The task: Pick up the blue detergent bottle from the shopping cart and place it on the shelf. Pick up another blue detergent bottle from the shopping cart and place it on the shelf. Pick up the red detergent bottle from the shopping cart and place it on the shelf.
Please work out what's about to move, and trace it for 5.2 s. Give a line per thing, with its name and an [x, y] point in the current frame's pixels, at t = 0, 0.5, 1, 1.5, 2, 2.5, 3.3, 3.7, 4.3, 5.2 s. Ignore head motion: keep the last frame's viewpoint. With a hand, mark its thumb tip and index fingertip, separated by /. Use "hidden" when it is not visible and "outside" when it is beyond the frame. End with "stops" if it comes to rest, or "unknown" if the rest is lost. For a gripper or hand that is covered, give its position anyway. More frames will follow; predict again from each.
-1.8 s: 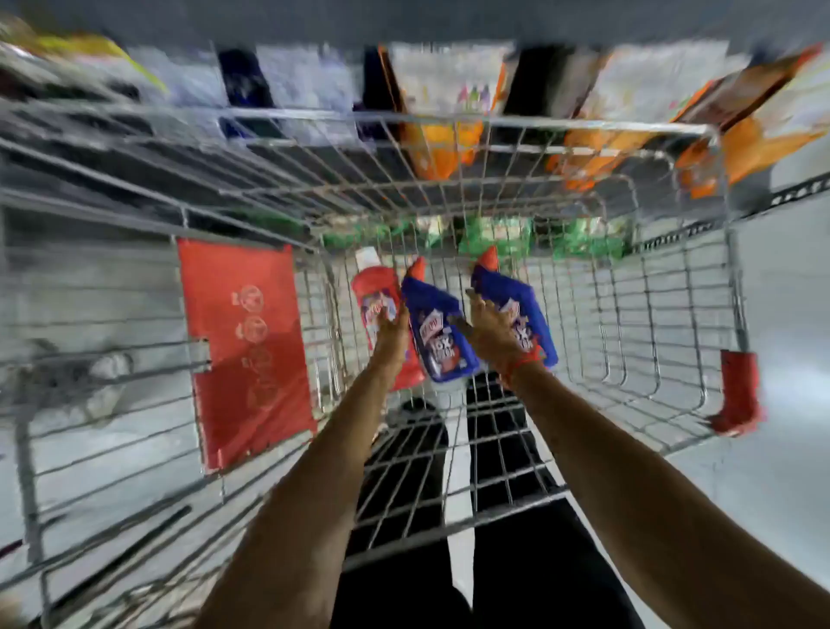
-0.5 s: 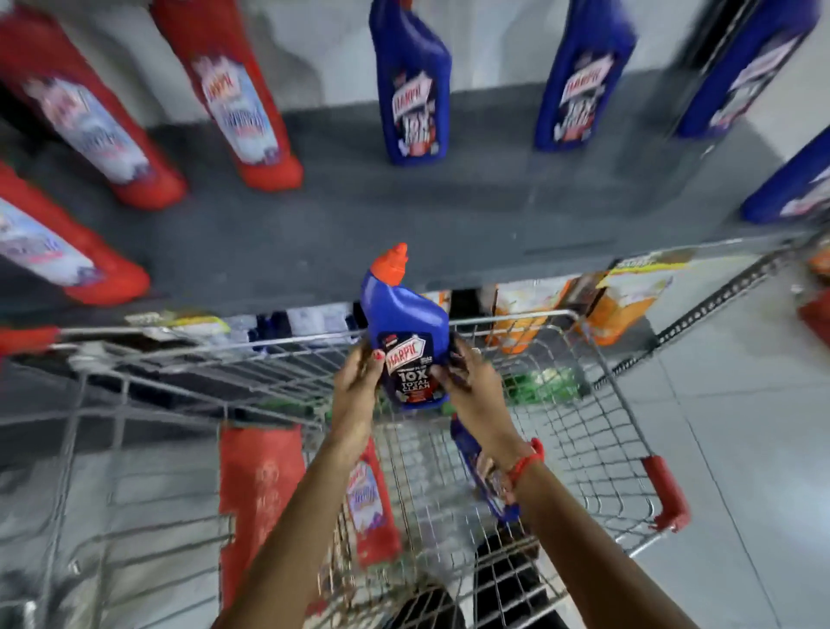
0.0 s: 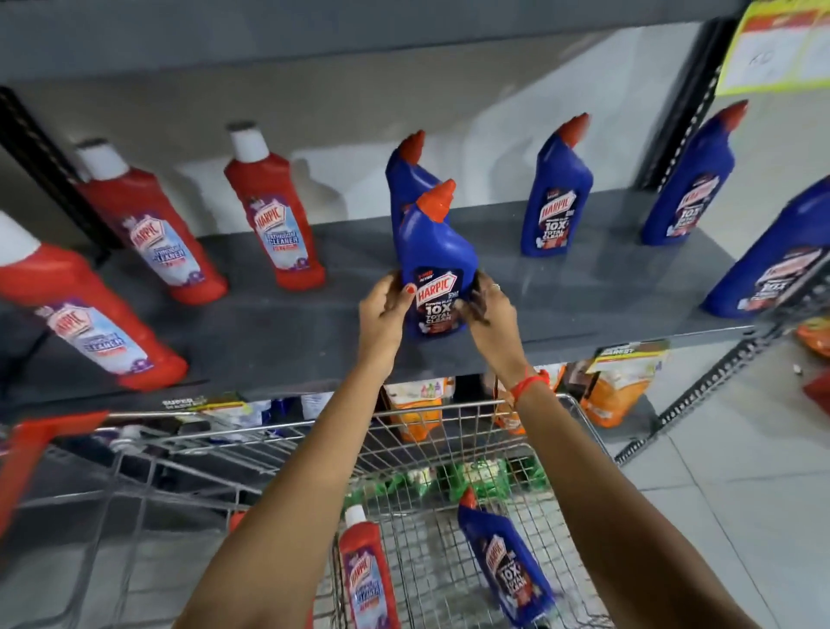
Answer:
blue Harpic detergent bottle: [506, 562] [506, 562] [506, 562] [500, 552] [501, 499] [578, 339] [587, 257] stops
red Harpic bottle with white cap: [366, 575] [366, 575] [366, 575] [366, 575] [366, 575] [366, 575] [366, 575] [366, 575] [367, 586] [316, 451]
left hand: [413, 288]/[407, 266] [420, 307]/[406, 290] [448, 503]/[454, 507] [483, 551]/[494, 560] [484, 499]/[483, 495] [541, 347]/[539, 322] [544, 288]/[540, 266] [405, 507]/[415, 504] [355, 591]/[356, 602] [303, 484]/[293, 454]
right hand: [461, 309]/[466, 275] [473, 315]/[477, 282] [517, 520]/[521, 507] [510, 546]/[517, 538] [522, 510]/[524, 487] [599, 362]/[607, 337] [611, 312]/[631, 288] [474, 506]/[465, 493] outside/[413, 621] [332, 488]/[336, 446]

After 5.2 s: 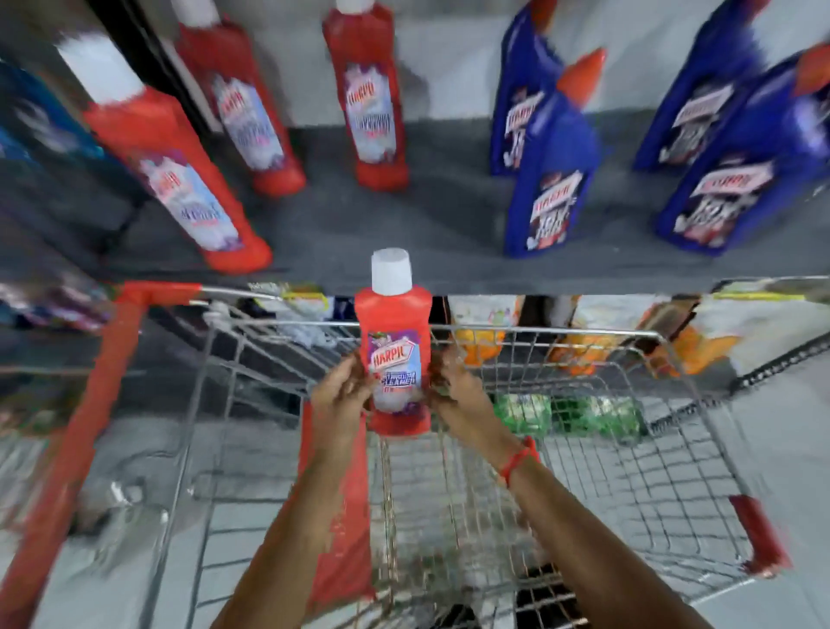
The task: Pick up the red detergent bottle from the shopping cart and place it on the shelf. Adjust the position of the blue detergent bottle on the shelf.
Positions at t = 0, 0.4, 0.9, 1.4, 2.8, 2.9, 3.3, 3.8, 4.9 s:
blue Harpic detergent bottle: [742, 169] [742, 169] [742, 169] [742, 169] [755, 163] [757, 169] [764, 177] stops
red Harpic bottle with white cap: [396, 350] [355, 168] [365, 165] [364, 157] [363, 166] stops
left hand: [380, 380]/[371, 351] [340, 215]/[327, 174] [356, 209]/[334, 186] [370, 213]/[344, 196] [726, 185]/[703, 178] [728, 191]/[706, 183] [736, 197]/[709, 189] [537, 253]/[518, 250] [528, 209]/[529, 200]
right hand: [408, 387]/[414, 350] [384, 230]/[396, 190] [401, 210]/[396, 179] [452, 262]/[448, 214] [759, 226]/[766, 191] [759, 231]/[767, 197] [765, 240]/[785, 197] [620, 251]/[618, 223] [576, 229]/[597, 190]

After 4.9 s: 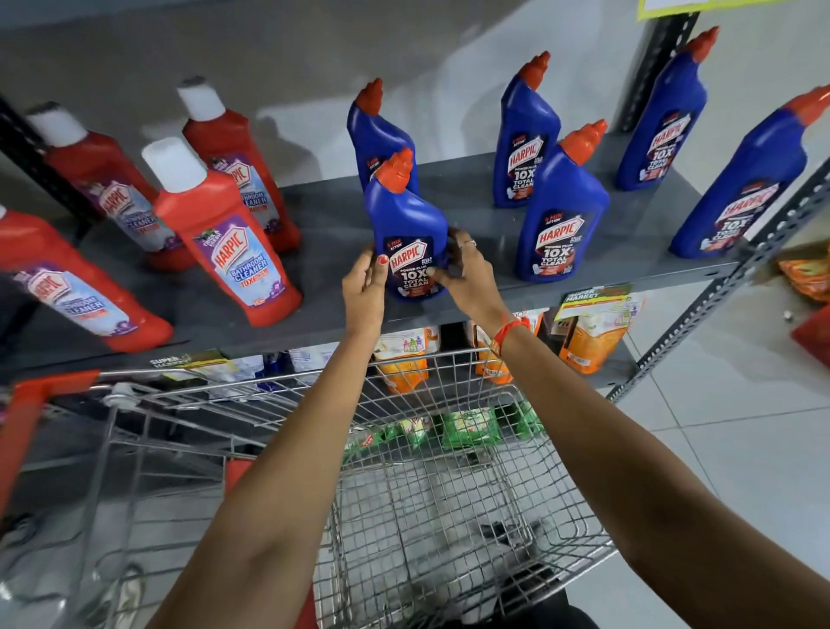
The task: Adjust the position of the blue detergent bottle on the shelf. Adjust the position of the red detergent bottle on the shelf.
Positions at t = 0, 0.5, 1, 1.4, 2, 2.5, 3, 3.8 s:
left hand: [383, 261]/[387, 252] [382, 267]/[379, 252] [216, 316]/[226, 329] [221, 278]/[204, 256] [214, 272]/[212, 252] [213, 282]/[214, 265] [230, 297]/[223, 273] [224, 294]/[202, 268]
right hand: [427, 271]/[442, 236] [434, 280]/[446, 239] [323, 322]/[314, 299] [257, 279]/[260, 264] [253, 284]/[276, 266] [252, 292]/[275, 276] [277, 297]/[280, 277] [272, 301]/[281, 269]

